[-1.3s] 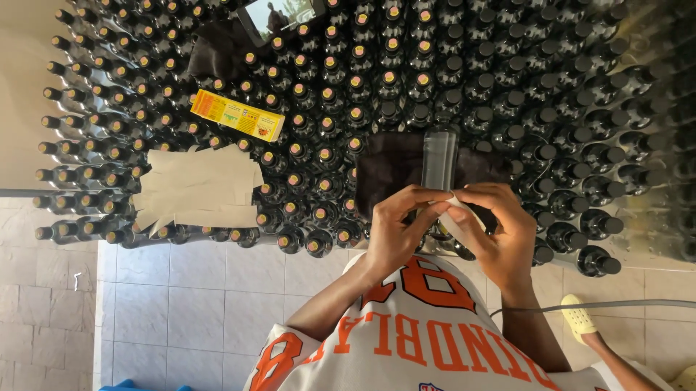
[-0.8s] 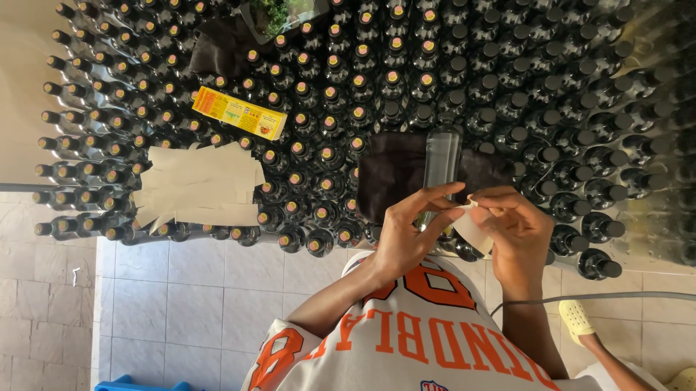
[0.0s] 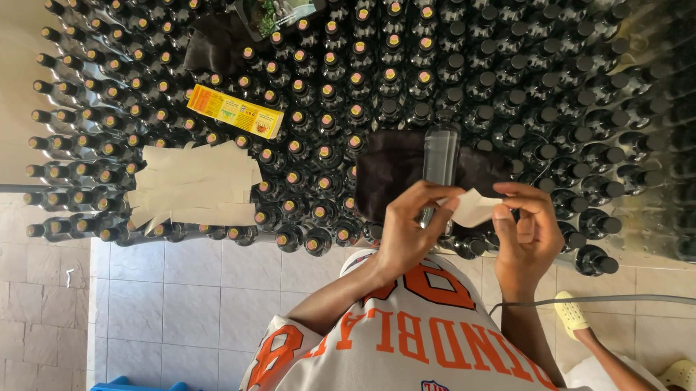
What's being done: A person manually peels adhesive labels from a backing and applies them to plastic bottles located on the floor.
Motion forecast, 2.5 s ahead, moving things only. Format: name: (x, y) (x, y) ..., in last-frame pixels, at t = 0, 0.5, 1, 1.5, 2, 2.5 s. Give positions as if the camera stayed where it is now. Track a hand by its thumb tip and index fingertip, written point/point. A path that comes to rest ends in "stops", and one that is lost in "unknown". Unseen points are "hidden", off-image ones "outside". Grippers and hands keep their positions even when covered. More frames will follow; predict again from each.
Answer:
white label strip with backing: (474, 209) (458, 214) (456, 209) (464, 217) (442, 214) (408, 181)
left hand: (454, 201)/(460, 189) (454, 206)/(445, 170) (458, 205)/(454, 186) (433, 246)/(482, 189) (436, 212)/(471, 191) (324, 156)/(348, 144)
right hand: (494, 203)/(497, 204) (498, 215)/(499, 198) (495, 215)/(494, 210) (481, 224)/(482, 220) (445, 220)/(444, 213) (482, 205)/(478, 196)

